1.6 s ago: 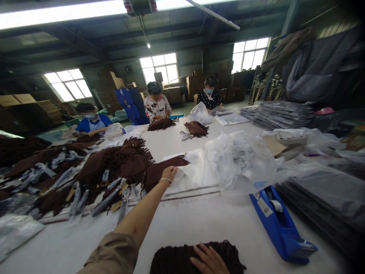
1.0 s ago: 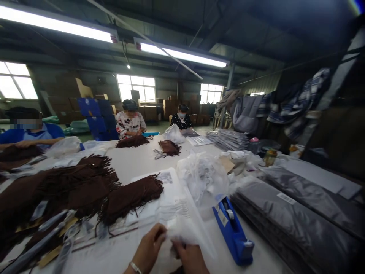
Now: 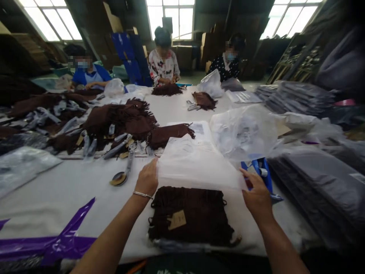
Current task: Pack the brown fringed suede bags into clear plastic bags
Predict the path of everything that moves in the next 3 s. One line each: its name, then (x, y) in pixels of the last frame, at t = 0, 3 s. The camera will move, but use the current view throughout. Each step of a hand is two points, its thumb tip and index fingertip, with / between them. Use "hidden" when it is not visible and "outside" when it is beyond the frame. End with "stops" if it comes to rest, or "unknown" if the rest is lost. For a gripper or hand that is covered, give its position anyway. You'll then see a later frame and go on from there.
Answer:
clear plastic packing bag: (197, 166) (205, 164)
left hand: (156, 170)/(158, 159) (134, 159)/(143, 146)

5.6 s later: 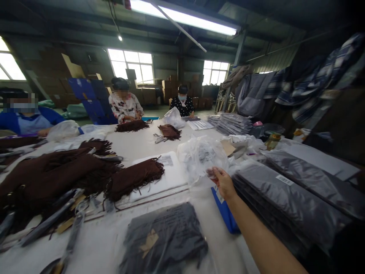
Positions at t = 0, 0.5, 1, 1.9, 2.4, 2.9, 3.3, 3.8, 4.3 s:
brown fringed suede bag: (164, 240) (164, 240) (164, 240) (164, 240) (165, 267) (164, 270) (166, 268) (165, 268) (166, 273)
clear plastic packing bag: (164, 245) outside (165, 268) outside outside outside outside outside outside
small pale plastic-wrapped packet: (212, 175) outside (159, 260) (164, 262) hidden hidden hidden hidden hidden
right hand: (213, 168)/(211, 169) outside (162, 268)/(163, 245) outside outside (231, 243)/(228, 247) (248, 217)/(242, 215) (246, 215)/(244, 204) (219, 249)/(219, 219)

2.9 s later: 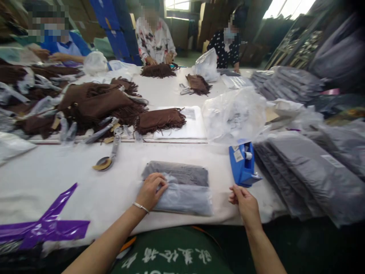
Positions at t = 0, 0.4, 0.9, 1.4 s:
right hand: (237, 187)/(232, 189) (266, 175)/(258, 173) (265, 173)/(266, 166) (227, 186)/(235, 168)

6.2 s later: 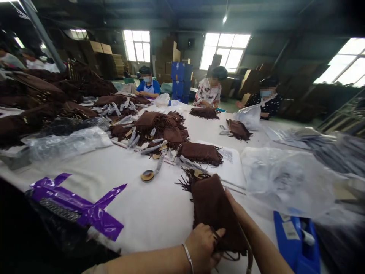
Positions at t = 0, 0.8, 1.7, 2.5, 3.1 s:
brown fringed suede bag: (216, 213) (210, 184) (217, 232) (220, 234) (221, 237)
left hand: (221, 262)/(226, 233) (191, 181)/(195, 183) (172, 186)/(179, 185) (142, 247)/(135, 254) (194, 245)/(196, 261)
right hand: (223, 192)/(211, 198) (229, 203)/(214, 186) (183, 253)/(177, 250) (178, 208)/(178, 210) (180, 235)/(180, 217)

